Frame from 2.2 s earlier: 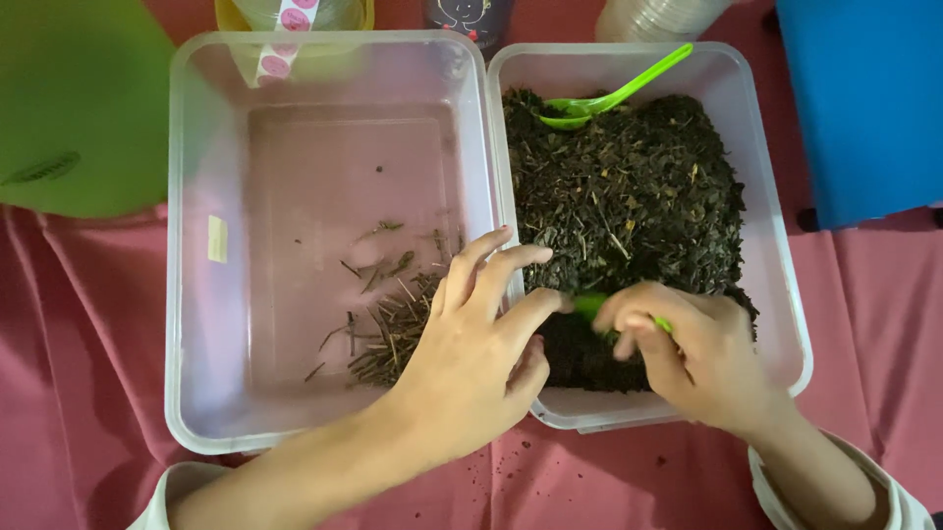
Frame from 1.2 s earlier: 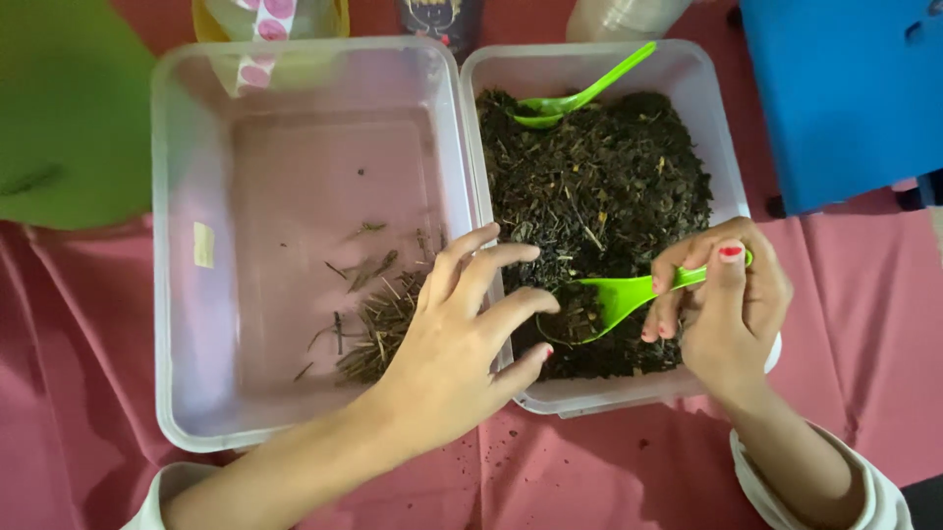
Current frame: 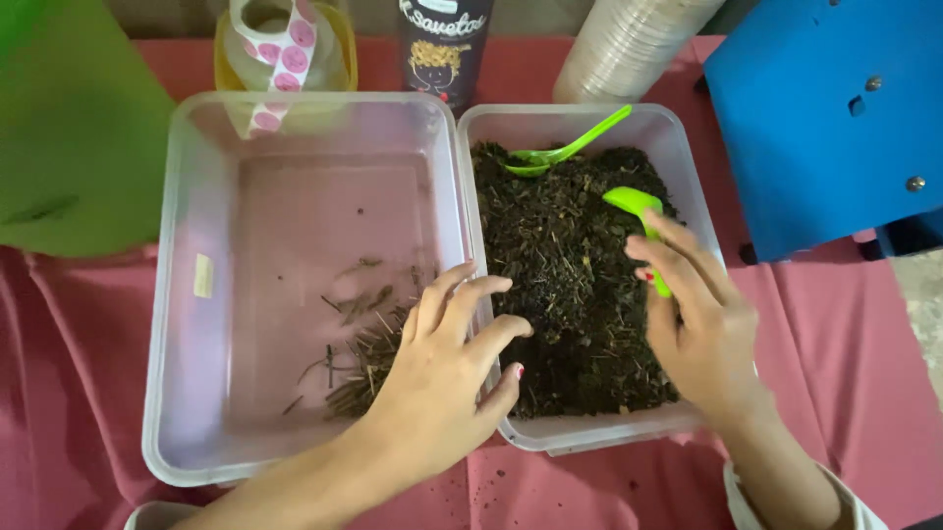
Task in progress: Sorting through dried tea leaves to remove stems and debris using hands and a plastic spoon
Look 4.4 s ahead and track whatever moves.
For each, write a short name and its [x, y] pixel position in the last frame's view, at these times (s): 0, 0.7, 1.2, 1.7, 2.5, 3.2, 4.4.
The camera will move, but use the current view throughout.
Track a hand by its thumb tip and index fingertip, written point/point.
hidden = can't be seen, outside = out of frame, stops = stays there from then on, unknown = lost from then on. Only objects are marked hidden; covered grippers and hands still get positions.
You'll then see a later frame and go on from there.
green plastic spoon: [650, 233] [660, 255] [699, 227] [670, 246] [668, 264] [667, 264] [667, 249]
right hand: [664, 269]/[630, 245] [692, 302]/[668, 288] [710, 258]/[699, 246] [701, 259]/[677, 257] [720, 232]/[683, 258] [740, 230]/[697, 253] [734, 234]/[692, 249]

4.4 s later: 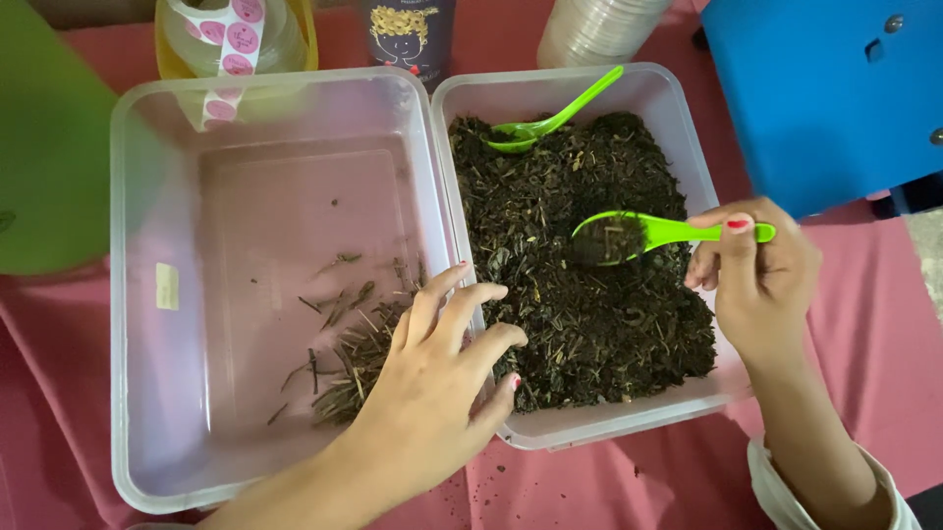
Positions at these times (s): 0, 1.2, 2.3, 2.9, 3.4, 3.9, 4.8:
green plastic spoon: [666, 231] [660, 299] [607, 377] [603, 368] [604, 364] [609, 356] [603, 351]
brown tea stem: hidden hidden hidden hidden [558, 387] [549, 369] hidden
left hand: [513, 380]/[517, 348] [509, 357]/[522, 330] [524, 396]/[556, 395] [531, 376]/[535, 378] [537, 363]/[541, 367] [527, 356]/[531, 354] [343, 364]/[356, 376]
right hand: [739, 211]/[694, 229] [742, 290]/[691, 298] [662, 316]/[630, 360] [659, 312]/[626, 352] [661, 309]/[628, 346] [667, 301]/[633, 343] [675, 298]/[639, 334]

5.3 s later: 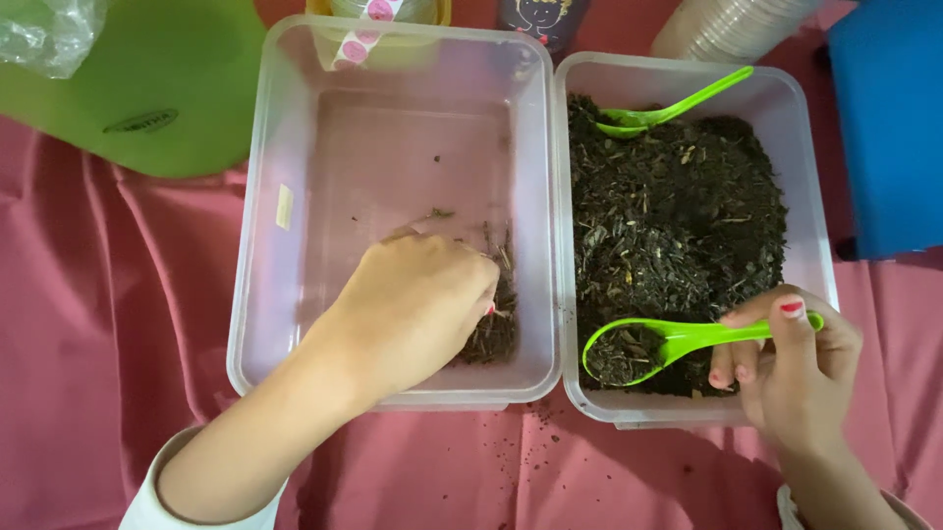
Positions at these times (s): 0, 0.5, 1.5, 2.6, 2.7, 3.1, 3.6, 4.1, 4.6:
green plastic spoon: [690, 337] [711, 320] [724, 283] [692, 339] stops
left hand: [473, 297]/[452, 311] [587, 337]/[580, 319] [594, 316]/[598, 315] [596, 323]/[601, 316] [605, 328]/[609, 320] [607, 337]/[616, 345] [621, 370]/[631, 376] [540, 512]/[547, 502] outside/[521, 447]
right hand: [785, 295]/[728, 329] [746, 376]/[742, 380] [747, 328]/[737, 321] [740, 388]/[740, 340] [724, 466]/[682, 438] outside outside/[458, 458] [552, 514]/[535, 477] outside

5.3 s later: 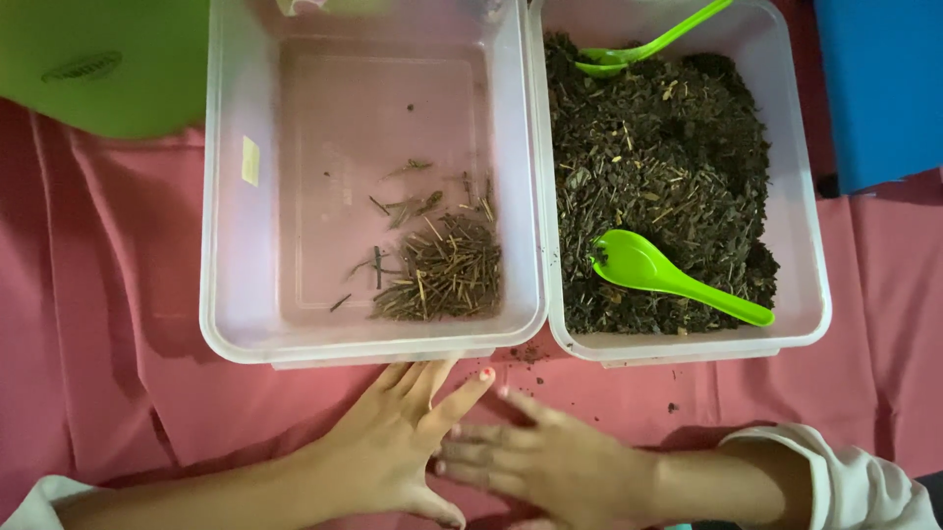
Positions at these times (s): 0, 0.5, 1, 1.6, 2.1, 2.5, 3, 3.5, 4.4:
left hand: outside/[488, 377] outside/[486, 370] outside/[488, 378] outside/[494, 379] outside/[496, 379] outside/[529, 425] [446, 498]/[540, 470] [627, 516]/[676, 462] [630, 518]/[626, 396]
right hand: [504, 518]/[445, 468] [500, 497]/[445, 465] [492, 498]/[477, 384] [489, 474]/[491, 355] [501, 458]/[499, 363] [604, 497]/[555, 442] [760, 431]/[712, 389] [880, 400]/[832, 358] [856, 383]/[789, 342]

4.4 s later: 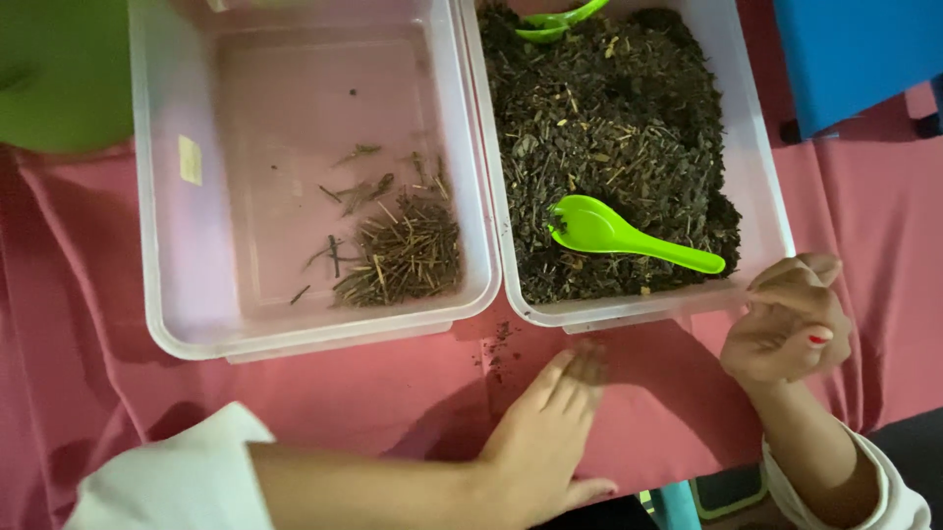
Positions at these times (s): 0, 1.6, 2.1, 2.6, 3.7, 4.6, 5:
left hand: [616, 490]/[604, 369] [514, 509]/[537, 396] outside/[533, 461] [493, 516]/[542, 501] [492, 523]/[534, 512] stops
right hand: [820, 332]/[755, 297] [797, 319]/[754, 312] [582, 452]/[544, 409] [534, 464]/[474, 425] [496, 462]/[468, 358] [496, 420]/[469, 333] [482, 436]/[452, 358]

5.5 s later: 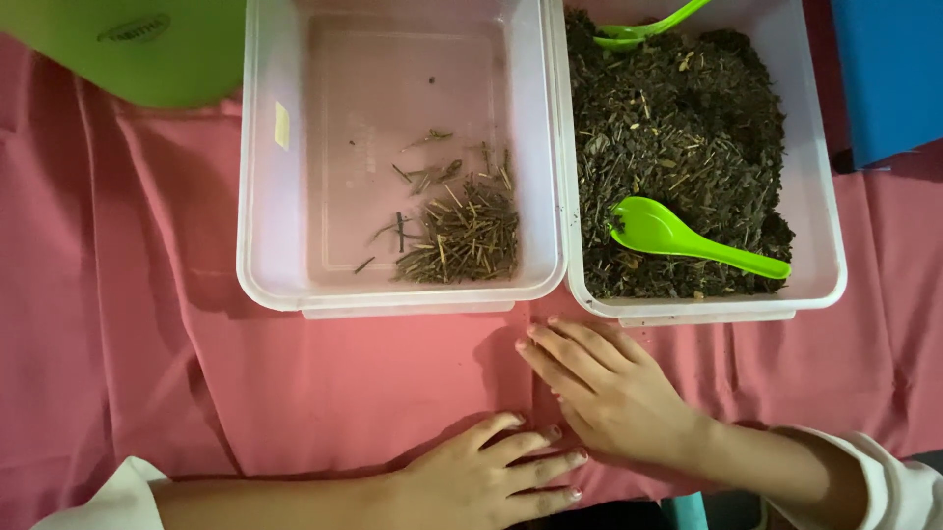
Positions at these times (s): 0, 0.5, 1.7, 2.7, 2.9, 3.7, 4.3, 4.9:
left hand: [534, 505]/[577, 497] [538, 504]/[568, 500] [526, 480]/[559, 431] [504, 529]/[552, 419] [504, 529]/[552, 418] [507, 528]/[554, 417] [504, 529]/[556, 420] [503, 527]/[540, 425]
right hand: [560, 390]/[525, 345] [532, 459]/[496, 379] [573, 408]/[546, 351] [587, 461]/[549, 367] [581, 455]/[551, 355] [591, 456]/[555, 359] [622, 471]/[565, 373] [589, 518]/[535, 425]

